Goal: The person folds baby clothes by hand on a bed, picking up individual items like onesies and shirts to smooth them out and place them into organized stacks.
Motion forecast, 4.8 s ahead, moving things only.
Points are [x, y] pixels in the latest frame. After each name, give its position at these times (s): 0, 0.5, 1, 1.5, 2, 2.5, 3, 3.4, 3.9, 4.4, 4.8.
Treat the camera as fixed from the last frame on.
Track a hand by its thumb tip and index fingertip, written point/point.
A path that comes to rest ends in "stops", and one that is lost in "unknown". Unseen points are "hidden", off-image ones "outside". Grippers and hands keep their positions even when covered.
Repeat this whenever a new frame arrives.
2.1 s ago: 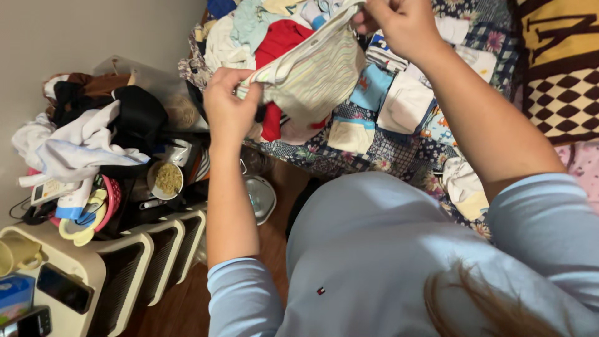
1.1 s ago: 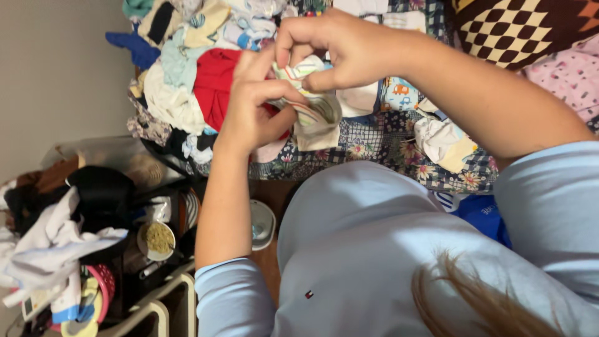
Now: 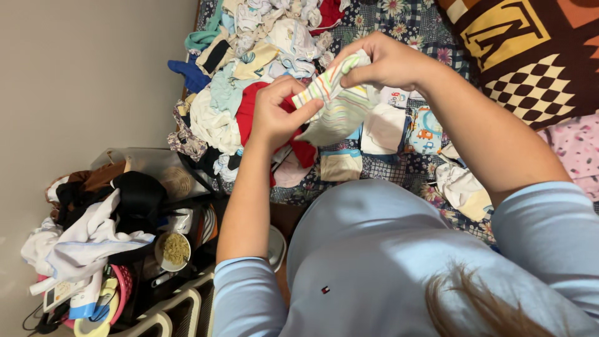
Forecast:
striped baby garment: [335, 101] [344, 87] [328, 106] [311, 99] [225, 58] [232, 97] [243, 103] [252, 107] [399, 135] [434, 130] [432, 127]
left hand: [319, 104]/[306, 103] [319, 103]/[320, 94] [285, 84]/[259, 67] [302, 102]/[299, 94] [222, 86]/[217, 72] [250, 136]/[250, 127] [241, 116]/[238, 119] [243, 116]/[245, 115] [386, 138]/[381, 123] [422, 148]/[407, 129] [420, 166]/[408, 150]
right hand: [346, 86]/[331, 74] [354, 78]/[330, 61] [333, 76]/[327, 75] [301, 80]/[288, 53] [255, 59]/[242, 51] [267, 118]/[257, 115] [255, 103]/[262, 91] [264, 108]/[269, 106] [404, 141]/[404, 132] [435, 148]/[448, 141] [422, 149]/[423, 134]

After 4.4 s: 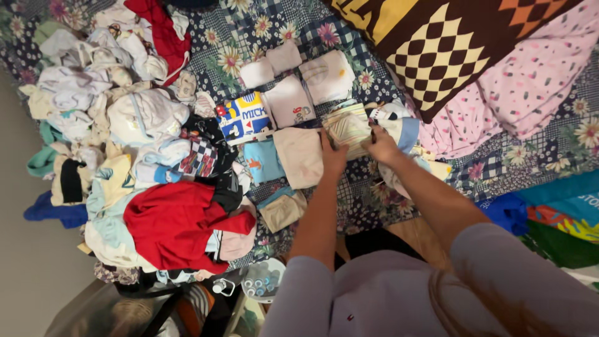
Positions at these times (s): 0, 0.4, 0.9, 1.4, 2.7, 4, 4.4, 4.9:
red baby onesie: [178, 225] [178, 225] [178, 225] [173, 227] outside [194, 225] [169, 251] outside
left hand: [346, 145]/[322, 127] [355, 163]/[335, 145] [283, 186]/[283, 180] [178, 255]/[148, 249] outside [135, 205]/[120, 188] [75, 248]/[75, 241] outside
right hand: [359, 142]/[369, 122] [346, 153]/[339, 136] [255, 193]/[248, 179] [184, 207]/[180, 193] unknown

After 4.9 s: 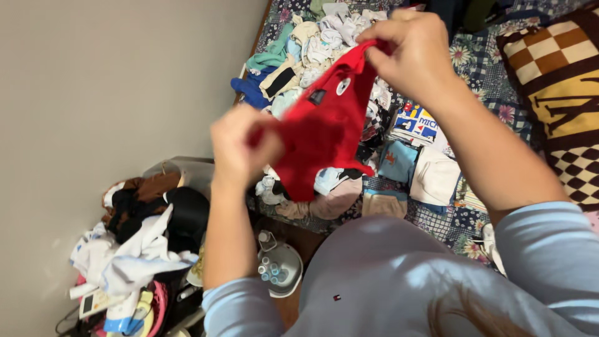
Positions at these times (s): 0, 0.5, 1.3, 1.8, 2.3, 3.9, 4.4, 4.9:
red baby onesie: [323, 126] [359, 196] [393, 151] [409, 140] [361, 120] [389, 136] [379, 117] [387, 81]
left hand: [271, 130]/[273, 124] [354, 176]/[361, 168] [364, 198]/[354, 187] [378, 230]/[369, 220] [282, 150]/[285, 144] [375, 173]/[366, 165] [353, 120]/[350, 121] [341, 117]/[340, 114]
right hand: [371, 53]/[362, 43] [359, 142]/[343, 139] [412, 100]/[386, 89] unknown

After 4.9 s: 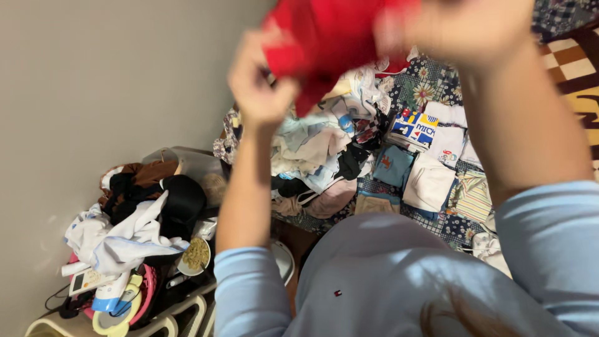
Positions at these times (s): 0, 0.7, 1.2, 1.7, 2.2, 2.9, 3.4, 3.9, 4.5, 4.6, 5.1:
red baby onesie: [332, 37] [328, 143] [329, 152] [331, 155] [335, 153] [328, 155] [329, 153] [348, 158] [350, 151] [335, 132] [307, 126]
left hand: [293, 74]/[288, 66] [338, 191]/[332, 184] [336, 196]/[336, 184] [342, 196]/[344, 183] [320, 162]/[317, 161] [316, 172]/[304, 167] [318, 176]/[322, 164] [327, 157]/[320, 146] [300, 101]/[299, 103] [282, 87]/[283, 80] [314, 161]/[326, 153]
right hand: [377, 25]/[382, 18] [358, 125]/[347, 117] [346, 176]/[338, 175] [353, 172]/[344, 172] [362, 174]/[354, 163] [343, 170]/[337, 166] [341, 168]/[338, 163] [373, 166]/[354, 149] [405, 156]/[385, 140] [405, 157]/[391, 142] [349, 158]/[338, 146]

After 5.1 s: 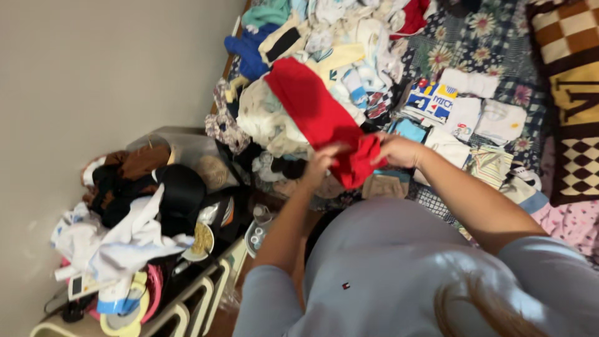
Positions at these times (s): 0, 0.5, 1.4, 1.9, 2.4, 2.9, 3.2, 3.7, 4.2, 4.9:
red baby onesie: [323, 122] [312, 114] [312, 88] [304, 89] [321, 92] [411, 152] [442, 181] [415, 200] [448, 194] [448, 159]
folded white garment: [446, 150] [446, 150] [446, 150] [446, 150] [446, 150] [446, 150] [446, 150] [437, 173] [523, 197] [458, 183]
left hand: [330, 160]/[343, 150] [328, 153]/[326, 149] [286, 102]/[309, 101] [299, 100]/[287, 102] [298, 94]/[294, 86] [376, 148]/[382, 136] [411, 169]/[412, 169] [380, 192]/[380, 191] [422, 181]/[424, 184] [427, 172]/[425, 160]
right hand: [372, 162]/[358, 145] [332, 123]/[344, 92] [324, 82]/[321, 59] [315, 76]/[321, 59] [329, 115]/[328, 96] [405, 162]/[401, 147] [435, 183]/[439, 166] [443, 176]/[461, 167] [533, 196]/[537, 186] [475, 186]/[467, 178]

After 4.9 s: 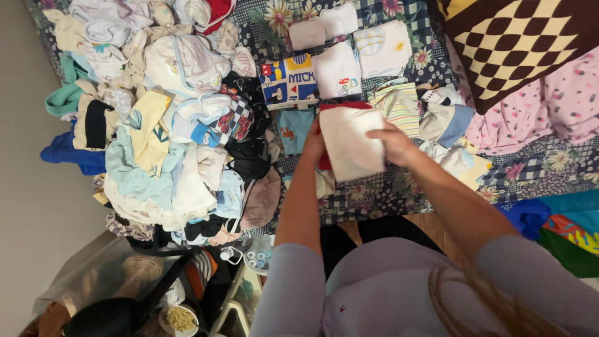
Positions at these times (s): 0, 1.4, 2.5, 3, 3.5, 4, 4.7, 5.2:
red baby onesie: [335, 110] [315, 135] stops
cream dinosaur-print garment: [150, 129] [150, 129] [228, 197] [310, 194] [401, 177] [416, 219] [371, 241] [407, 211]
left hand: [331, 129]/[324, 114] [215, 176]/[214, 170] [181, 175]/[200, 157] [277, 178]/[283, 164] [363, 193]/[349, 198] [374, 236]/[361, 202] [356, 241]/[349, 214] [389, 239]/[384, 206]
right hand: [373, 132]/[363, 124] [267, 187]/[253, 164] [245, 172]/[236, 149] [356, 197]/[335, 166] [456, 183]/[465, 154] [486, 205]/[485, 194] [380, 243]/[387, 208] [412, 206]/[405, 196]

